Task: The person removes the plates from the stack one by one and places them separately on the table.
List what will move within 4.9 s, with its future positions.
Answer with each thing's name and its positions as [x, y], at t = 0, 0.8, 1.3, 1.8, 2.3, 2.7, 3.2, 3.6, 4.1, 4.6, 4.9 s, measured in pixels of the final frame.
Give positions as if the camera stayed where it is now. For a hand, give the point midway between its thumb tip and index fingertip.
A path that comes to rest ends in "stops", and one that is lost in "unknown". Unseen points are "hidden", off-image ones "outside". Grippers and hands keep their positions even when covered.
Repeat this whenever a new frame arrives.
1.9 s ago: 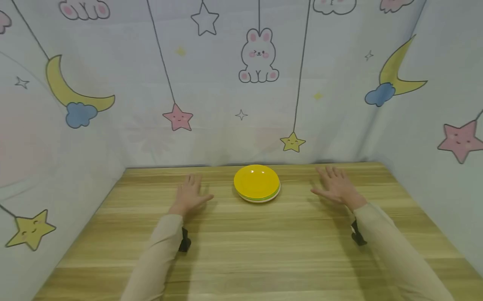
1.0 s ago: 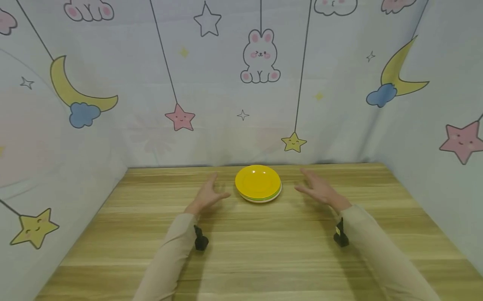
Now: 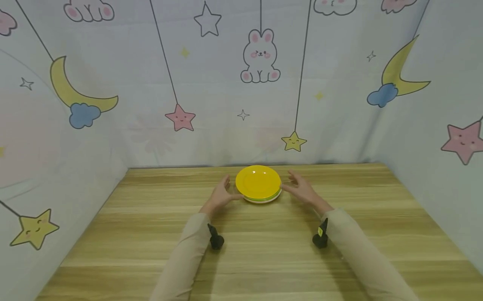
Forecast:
yellow plate: [258, 181] [258, 182] [258, 182] [259, 182] [261, 182] [262, 182] [263, 182] [267, 182] [268, 181] [270, 180] [273, 181]
left hand: [232, 184] [242, 184] stops
right hand: [280, 177] [271, 180] [271, 181] [272, 181] [275, 180] [277, 180] [278, 179] [282, 178] [284, 176] stops

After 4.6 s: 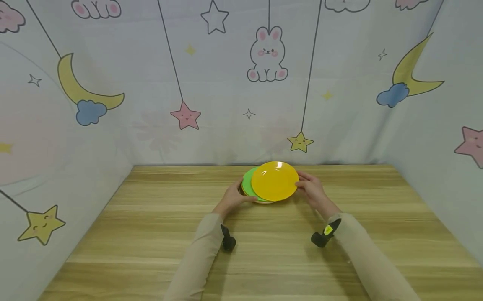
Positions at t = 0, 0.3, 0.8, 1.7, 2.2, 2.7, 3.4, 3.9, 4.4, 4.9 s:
yellow plate: [275, 181] [278, 181] [279, 181] [287, 179] [295, 178] [310, 177] [318, 182] [317, 186] stops
right hand: [291, 177] [293, 176] [295, 177] [303, 174] [312, 174] [327, 176] [335, 181] [334, 185] [333, 188] [331, 189]

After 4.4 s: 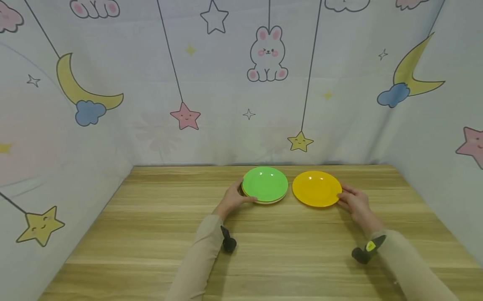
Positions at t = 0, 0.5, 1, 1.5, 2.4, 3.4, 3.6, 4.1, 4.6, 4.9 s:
right hand: [333, 188] [331, 189] [331, 190] [331, 190] [329, 181] [297, 179] [291, 179] [282, 180] [278, 184] [277, 183]

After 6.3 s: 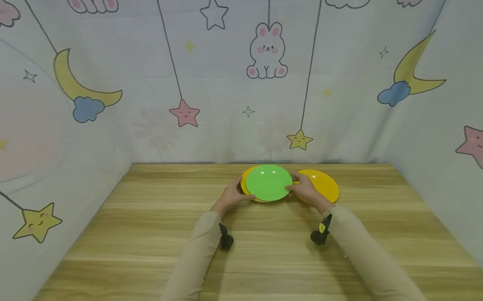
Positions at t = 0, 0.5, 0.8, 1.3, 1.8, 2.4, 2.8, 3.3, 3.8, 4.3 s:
green plate: [269, 182] [270, 183] [274, 182] [287, 179] [301, 181] [315, 183] [327, 185] [339, 185] [350, 185] [361, 185]
right hand: [282, 180] [283, 179] [288, 178] [302, 178] [315, 179] [329, 184] [341, 187] [353, 189] [364, 190] [375, 191]

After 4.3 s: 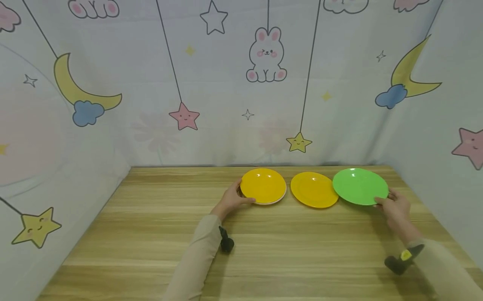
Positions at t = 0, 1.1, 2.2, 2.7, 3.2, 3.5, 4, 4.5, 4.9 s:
right hand: [374, 193] [381, 197] [379, 199] [381, 200] [382, 199] [385, 196] [369, 186] [347, 179] [330, 178]

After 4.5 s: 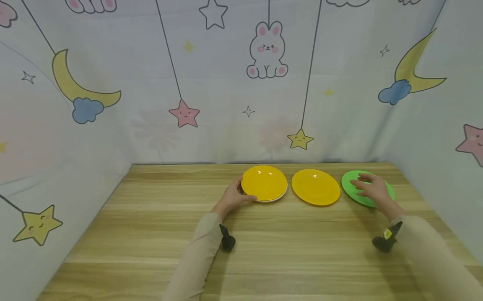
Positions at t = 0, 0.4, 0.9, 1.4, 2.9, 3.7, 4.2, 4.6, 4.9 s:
right hand: [349, 176] [332, 175] [311, 172] [293, 175] [276, 181] [278, 180] [280, 179] stops

